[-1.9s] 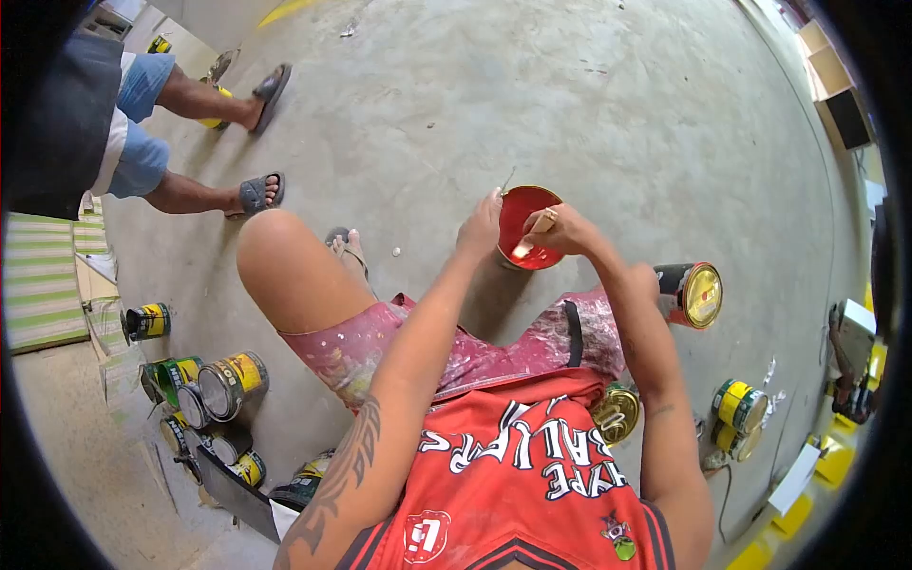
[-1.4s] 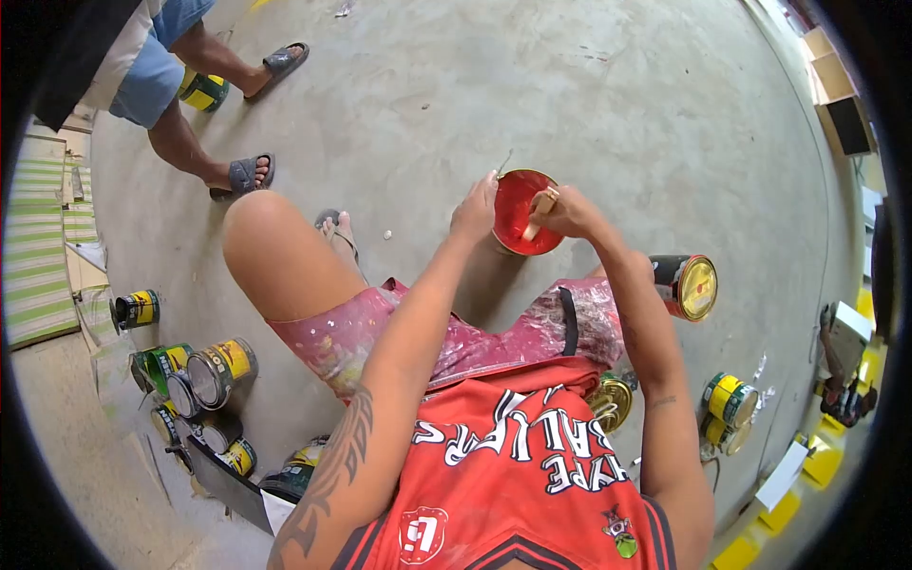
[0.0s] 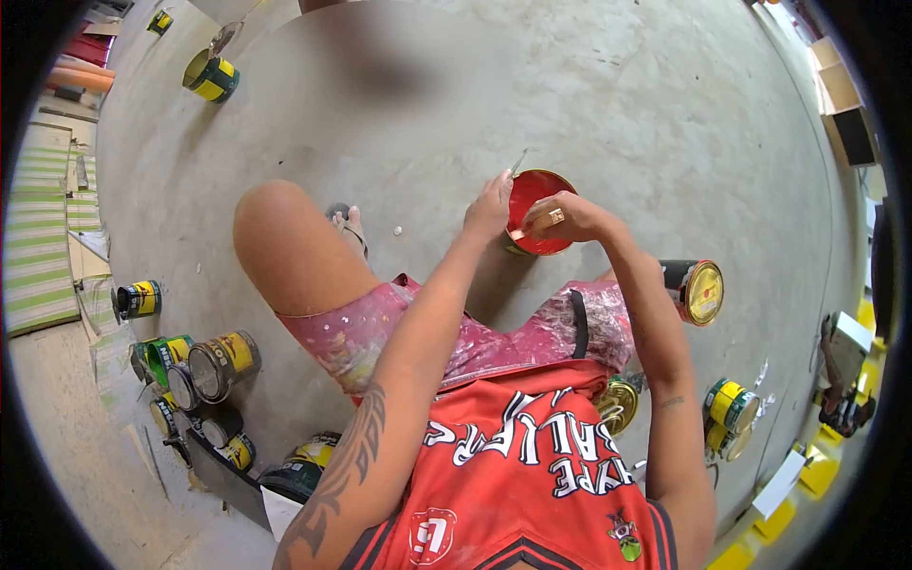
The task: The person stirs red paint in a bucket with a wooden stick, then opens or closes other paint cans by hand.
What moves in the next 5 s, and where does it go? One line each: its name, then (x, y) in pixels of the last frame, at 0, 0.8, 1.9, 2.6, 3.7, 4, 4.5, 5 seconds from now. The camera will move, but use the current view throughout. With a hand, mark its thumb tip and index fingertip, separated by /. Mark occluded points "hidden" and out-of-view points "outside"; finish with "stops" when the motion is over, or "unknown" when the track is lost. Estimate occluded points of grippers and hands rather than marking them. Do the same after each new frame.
wooden stirring stick: (539, 224) (559, 210) (628, 209) (660, 203) (566, 197) (541, 221) (543, 215) (543, 202)
right hand: (539, 241)/(528, 232) (552, 214)/(551, 206) (679, 213)/(669, 210) (720, 224)/(704, 217) (558, 194)/(562, 188) (531, 225)/(533, 219) (536, 215)/(537, 203) (539, 206)/(539, 196)

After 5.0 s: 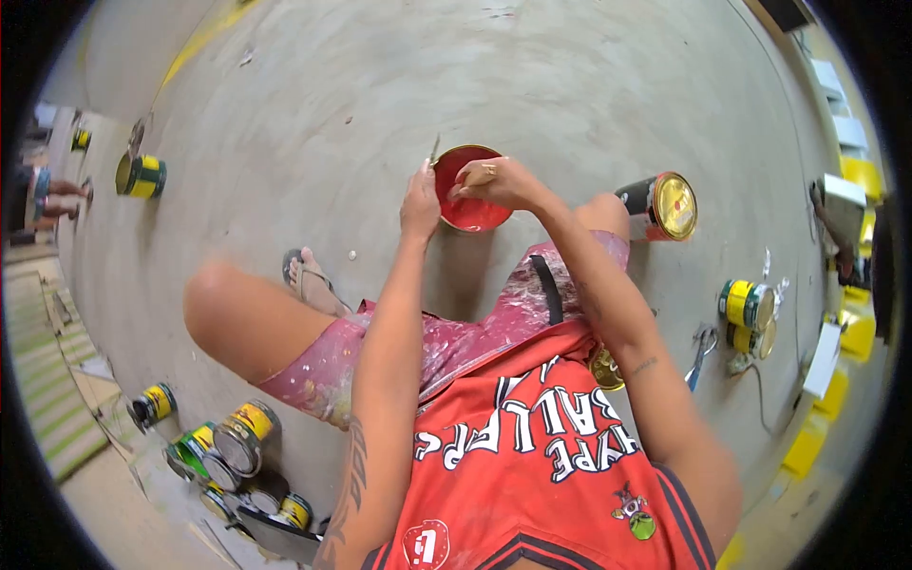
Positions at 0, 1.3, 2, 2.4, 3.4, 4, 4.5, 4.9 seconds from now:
wooden stirring stick: (473, 180) (498, 131) stops
green and yellow can with gold lid: (606, 368) (658, 328) (639, 267) (620, 204) (553, 191) (534, 190) (526, 178) (522, 178)
left hand: (429, 169)/(428, 159) (454, 165)/(465, 160) (531, 234)/(535, 226) (570, 264)/(556, 247) (530, 251)/(543, 269) (532, 251)/(565, 279) stops
right hand: (463, 187)/(461, 177) (643, 353)/(641, 344) (655, 319)/(656, 314) (652, 284)/(662, 278) (571, 218)/(589, 208) (554, 199)/(570, 190) (548, 192)/(560, 183) (546, 194)/(561, 184)

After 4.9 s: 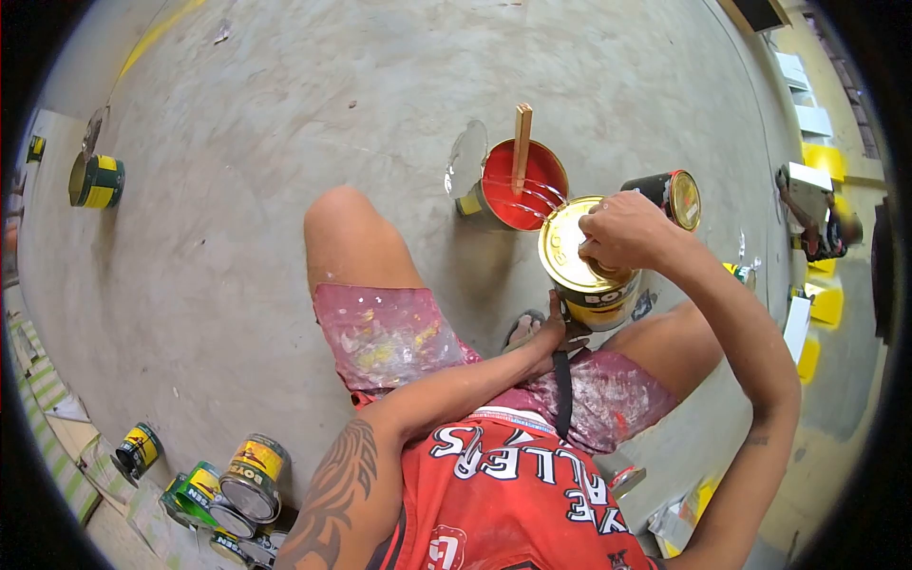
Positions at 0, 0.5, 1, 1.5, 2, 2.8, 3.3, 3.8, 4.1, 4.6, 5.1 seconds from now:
left hand: (549, 287)/(586, 316) (553, 288)/(591, 314) (557, 282)/(601, 307) (558, 283)/(607, 308) (560, 285)/(608, 310) (563, 281)/(605, 311) (565, 279)/(611, 310) (566, 285)/(615, 312) stops
right hand: (589, 251)/(604, 238) (583, 247)/(597, 234) (582, 239)/(594, 227) (579, 237)/(594, 223) (578, 233)/(592, 221) (585, 226)/(592, 223) (577, 227)/(587, 220) stops

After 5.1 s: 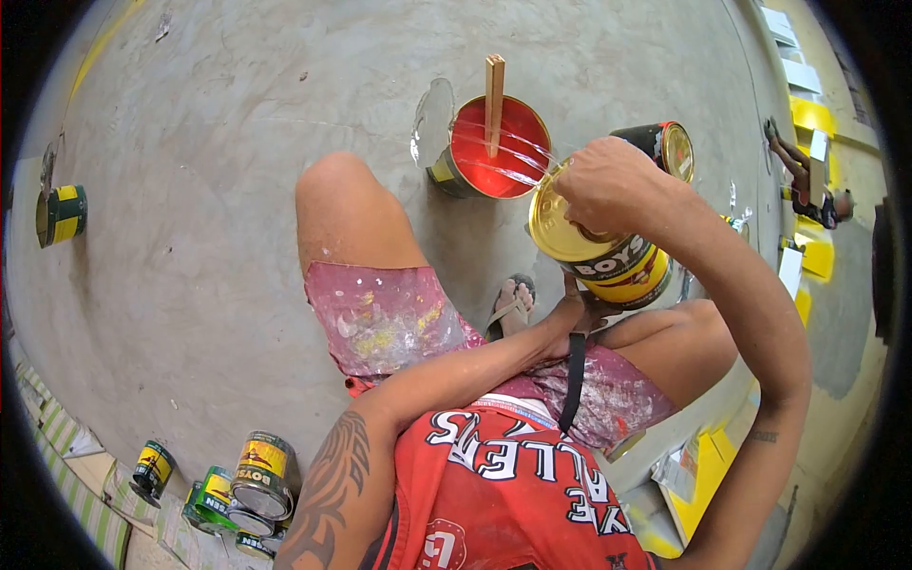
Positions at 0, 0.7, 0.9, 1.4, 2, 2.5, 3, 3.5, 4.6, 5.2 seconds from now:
wooden stirring stick: (493, 105) (493, 105) (493, 105) (493, 105) (493, 105) (493, 105) (493, 105) (503, 145) (504, 200) (510, 198)
green and yellow can with gold lid: (598, 234) (597, 234) (596, 234) (587, 224) (602, 237) (635, 228) (612, 284) stops
left hand: (568, 262)/(620, 289) (566, 262)/(620, 287) (566, 262)/(619, 289) (548, 260)/(584, 277) (561, 256)/(549, 260) (571, 287)/(557, 278) (468, 171)/(446, 150) (458, 196)/(440, 176) (450, 211)/(437, 192) (449, 210)/(431, 187)

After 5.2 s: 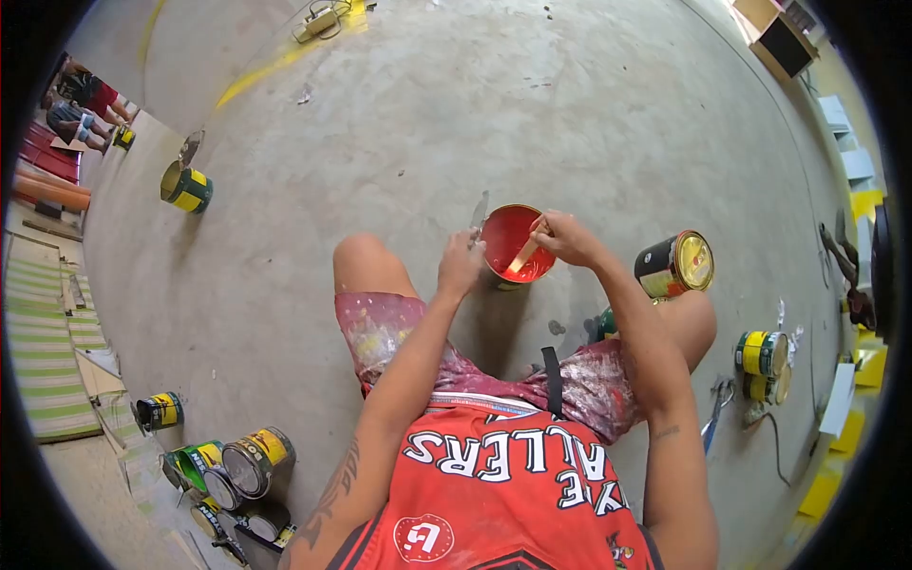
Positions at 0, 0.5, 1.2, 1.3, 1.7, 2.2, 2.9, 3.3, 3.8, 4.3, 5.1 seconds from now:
wooden stirring stick: (527, 249) (525, 247) (542, 229) (533, 221) (545, 228) (541, 224) (530, 244) (524, 237) (527, 245) (534, 249) (523, 244)
right hand: (534, 237)/(534, 234) (536, 234)/(533, 235) (542, 221)/(551, 222) (539, 218)/(543, 215) (549, 219)/(551, 213) (543, 215)/(546, 209) (543, 230)/(540, 230) (536, 226)/(534, 222) (535, 231)/(539, 228) (543, 235)/(542, 228) (534, 232)/(532, 224)

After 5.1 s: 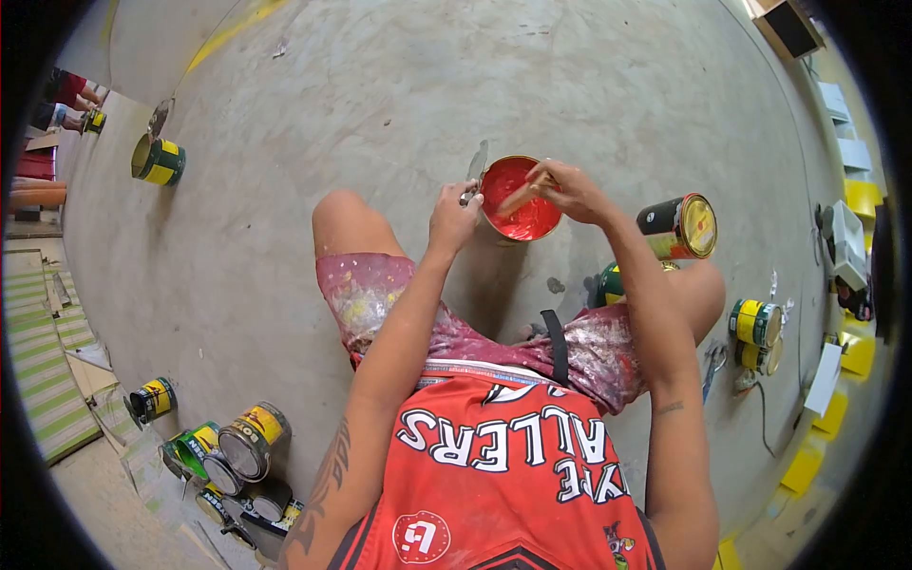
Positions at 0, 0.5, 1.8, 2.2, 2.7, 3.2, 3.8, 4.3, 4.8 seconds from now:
wooden stirring stick: (522, 197) (521, 203) (514, 194) (514, 188) (512, 185) (508, 172) (527, 189) (532, 191) (537, 193)
left hand: (478, 196)/(473, 184) (476, 199)/(474, 186) (476, 194)/(470, 179) (465, 186)/(450, 188) (452, 156)/(446, 154) (422, 169)/(419, 173) (422, 169)/(414, 164) (429, 164)/(418, 159) (429, 164)/(417, 160)
right hand: (538, 184)/(535, 175) (532, 194)/(531, 185) (526, 184)/(523, 176) (518, 188)/(518, 175) (503, 191)/(508, 179) (494, 171)/(496, 168) (521, 182)/(526, 186) (524, 187)/(528, 189) (529, 190)/(535, 192)

